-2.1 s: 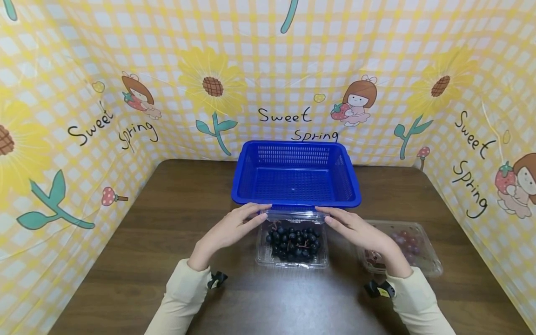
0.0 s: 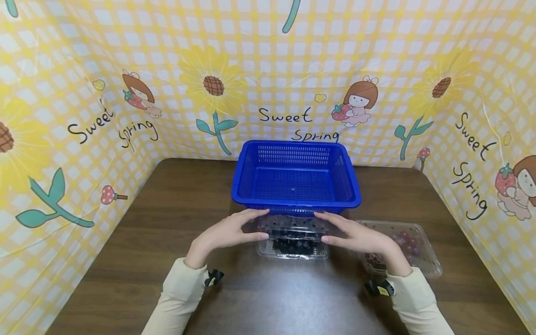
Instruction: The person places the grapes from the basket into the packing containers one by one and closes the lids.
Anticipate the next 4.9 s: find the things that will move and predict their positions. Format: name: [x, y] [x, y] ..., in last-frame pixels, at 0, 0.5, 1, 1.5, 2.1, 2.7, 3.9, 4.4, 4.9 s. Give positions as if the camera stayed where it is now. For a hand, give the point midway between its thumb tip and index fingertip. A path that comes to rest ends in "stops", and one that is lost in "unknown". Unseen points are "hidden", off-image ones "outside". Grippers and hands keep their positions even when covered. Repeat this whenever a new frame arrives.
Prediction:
left hand: [259, 221] [260, 224] [259, 227] [260, 231] [261, 233] unknown

